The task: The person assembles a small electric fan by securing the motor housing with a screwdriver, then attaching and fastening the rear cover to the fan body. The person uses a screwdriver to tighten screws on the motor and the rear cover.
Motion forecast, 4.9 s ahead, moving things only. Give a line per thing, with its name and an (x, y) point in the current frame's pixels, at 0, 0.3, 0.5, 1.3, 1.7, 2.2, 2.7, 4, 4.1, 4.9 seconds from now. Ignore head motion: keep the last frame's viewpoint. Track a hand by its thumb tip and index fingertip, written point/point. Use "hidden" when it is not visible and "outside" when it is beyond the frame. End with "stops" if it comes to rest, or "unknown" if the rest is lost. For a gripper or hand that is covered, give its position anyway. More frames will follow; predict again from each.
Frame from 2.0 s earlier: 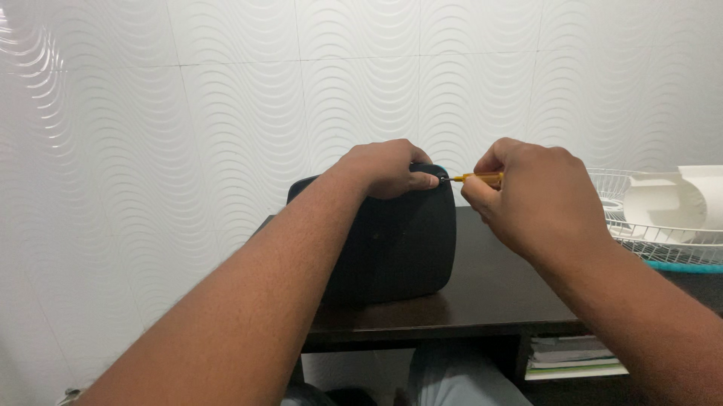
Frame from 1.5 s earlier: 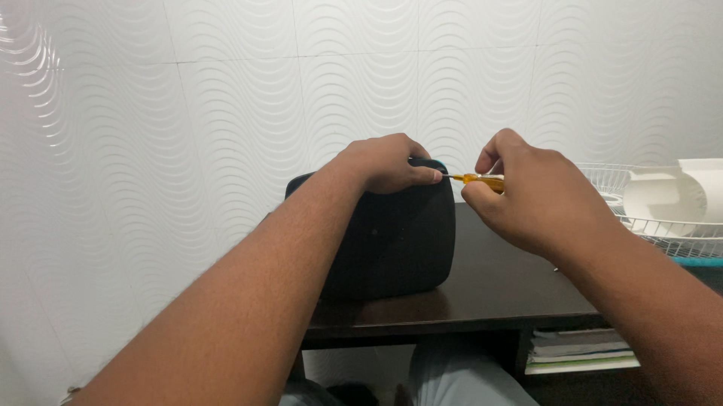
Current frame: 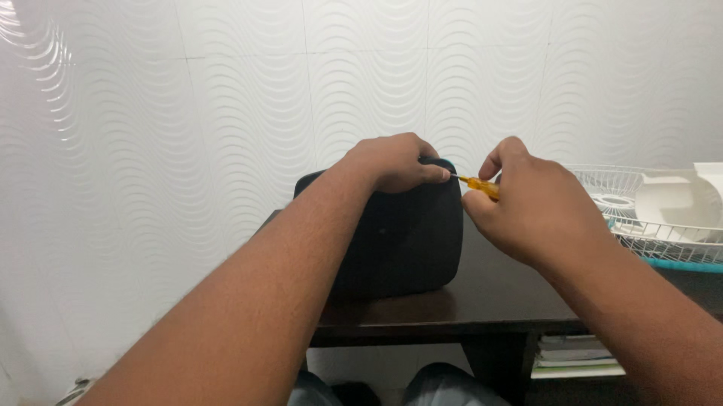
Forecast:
yellow-handled screwdriver: (479, 185) (487, 175) (489, 176) (485, 177) (487, 170) (478, 175) (481, 174) (471, 172) (484, 173) (483, 173)
right hand: (476, 196)/(498, 177) (480, 179)/(499, 188) (483, 177)/(505, 174) (476, 186)/(494, 168) (484, 172)/(498, 168) (483, 176)/(501, 171) (475, 176)/(487, 180) (479, 171)/(495, 180) (480, 179)/(498, 173) (479, 185)/(496, 168)

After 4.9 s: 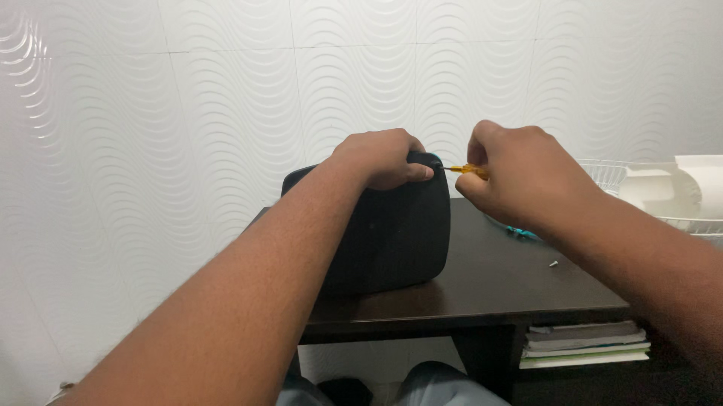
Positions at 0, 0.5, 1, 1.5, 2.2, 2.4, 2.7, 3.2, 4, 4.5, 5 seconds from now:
yellow-handled screwdriver: (471, 169) (464, 164) (461, 168) (462, 167) (463, 174) (463, 173) (461, 171) (453, 173) (462, 174) (457, 172) (447, 168)
left hand: (428, 179)/(414, 166) (428, 176)/(415, 165) (427, 177)/(414, 165) (429, 177)/(414, 166) (431, 197)/(418, 165) stops
right hand: (467, 181)/(484, 164) (467, 163)/(480, 162) (464, 157)/(481, 172) (461, 173)/(473, 170) (461, 179)/(469, 170) (459, 176)/(466, 176) (465, 160)/(458, 179) (463, 178)/(464, 177) (470, 177)/(474, 179) (457, 170)/(461, 182) (469, 177)/(464, 174)

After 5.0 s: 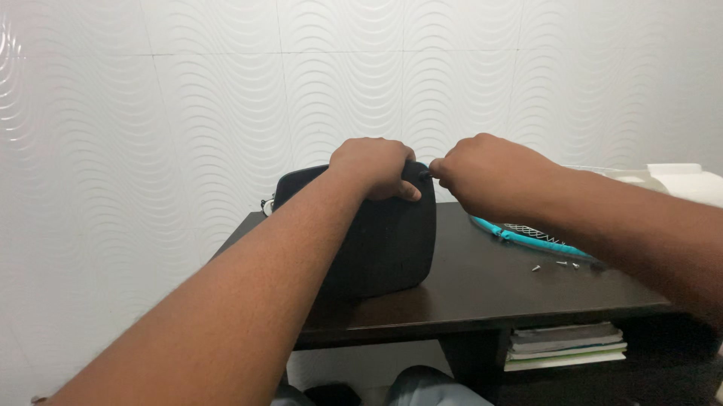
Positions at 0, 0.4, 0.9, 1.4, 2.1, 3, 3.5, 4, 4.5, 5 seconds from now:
fan base with black vented cover: (363, 232) (360, 234) (360, 233) (358, 232) (355, 229) (356, 230) (363, 227) (328, 196) (326, 201) (331, 204)
yellow-handled screwdriver: (433, 176) (437, 178) (436, 178) (433, 177) (483, 259) (547, 255) (536, 259) (539, 251) (538, 255) (540, 257)
left hand: (415, 202)/(404, 174) (414, 203)/(404, 171) (413, 202)/(402, 173) (410, 200)/(402, 171) (407, 196)/(397, 147) (308, 235)/(255, 237) (326, 240)/(300, 251) (284, 209)/(285, 231) (281, 208)/(282, 226) (286, 213)/(286, 229)
right hand: (454, 185)/(449, 182) (442, 171)/(440, 186) (448, 189)/(448, 184) (437, 178)/(433, 188) (468, 266)/(482, 272) (539, 270)/(552, 263) (528, 270)/(541, 266) (533, 263)/(548, 268) (527, 269)/(540, 269) (531, 271)/(548, 270)

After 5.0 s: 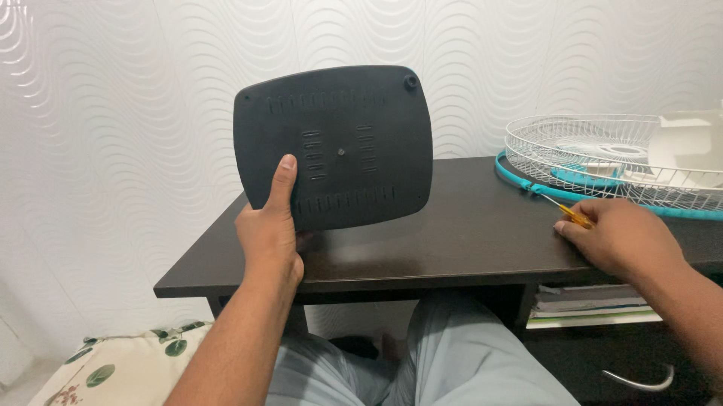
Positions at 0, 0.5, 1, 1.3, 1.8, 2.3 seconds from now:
fan base with black vented cover: (341, 151) (337, 148) (334, 142) (346, 126) stops
yellow-handled screwdriver: (573, 214) (486, 187) (440, 175) (444, 174) (452, 177) (478, 174)
left hand: (290, 160)/(293, 181) (286, 157)/(294, 180) (283, 156)/(297, 184) (312, 176)/(313, 169) (404, 177)/(399, 177) (403, 179)/(393, 181)
right hand: (562, 229)/(581, 228) (474, 200)/(470, 200) (430, 180)/(427, 195) (434, 178)/(431, 200) (442, 183)/(434, 194) (458, 179)/(454, 180)

